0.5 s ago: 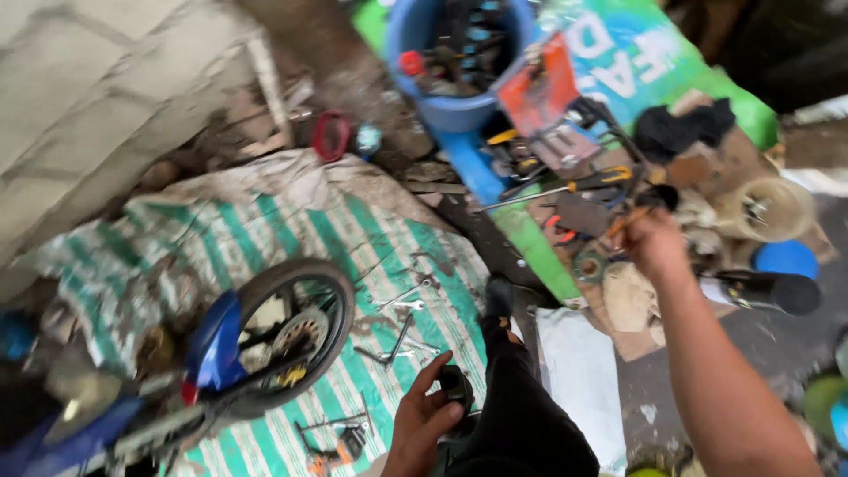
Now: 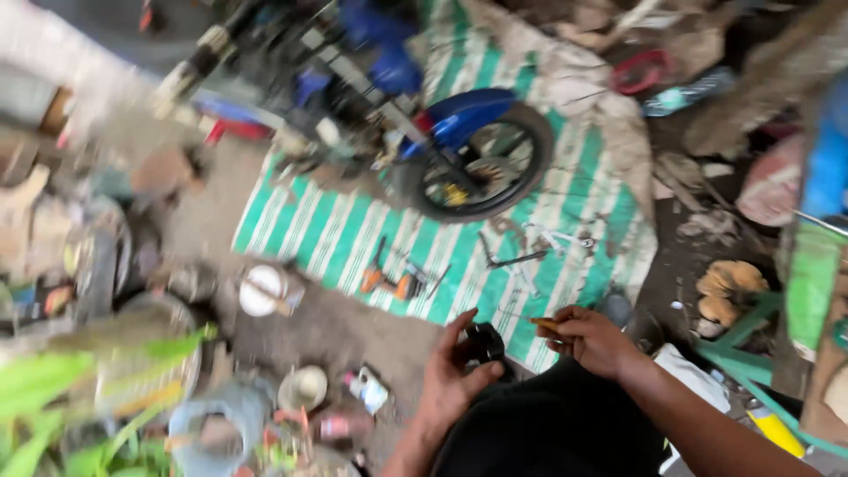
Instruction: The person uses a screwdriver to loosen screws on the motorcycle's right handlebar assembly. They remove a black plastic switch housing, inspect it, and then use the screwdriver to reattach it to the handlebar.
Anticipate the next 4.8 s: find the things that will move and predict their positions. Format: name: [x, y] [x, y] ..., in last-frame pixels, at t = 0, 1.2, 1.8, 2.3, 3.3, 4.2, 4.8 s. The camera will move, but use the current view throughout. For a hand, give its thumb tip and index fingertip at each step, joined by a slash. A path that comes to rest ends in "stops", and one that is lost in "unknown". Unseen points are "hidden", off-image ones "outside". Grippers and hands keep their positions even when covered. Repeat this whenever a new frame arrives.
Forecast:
black plastic switch housing: [481, 344] [70, 238] outside outside outside outside [206, 24]
small amber-handled screwdriver: [546, 323] [145, 222] outside outside outside [177, 28] hidden
left hand: [500, 363]/[478, 312] [5, 257]/[5, 207] outside outside outside outside [215, 16]/[225, 30]
right hand: [558, 328]/[555, 317] [137, 266]/[129, 213] outside outside outside [156, 20]/[201, 8] [181, 34]/[211, 18]

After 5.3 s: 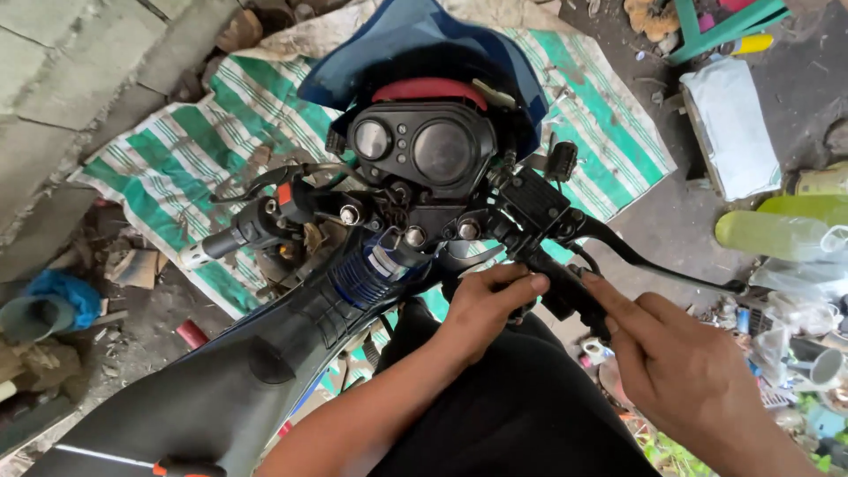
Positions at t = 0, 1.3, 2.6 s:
black plastic switch housing: [521, 302] [512, 291] [487, 300]
left hand: [544, 283]/[544, 286] [549, 288]/[544, 291] [513, 307]/[517, 285]
right hand: [616, 327]/[589, 275] [623, 340]/[580, 282] [640, 312]/[610, 263]

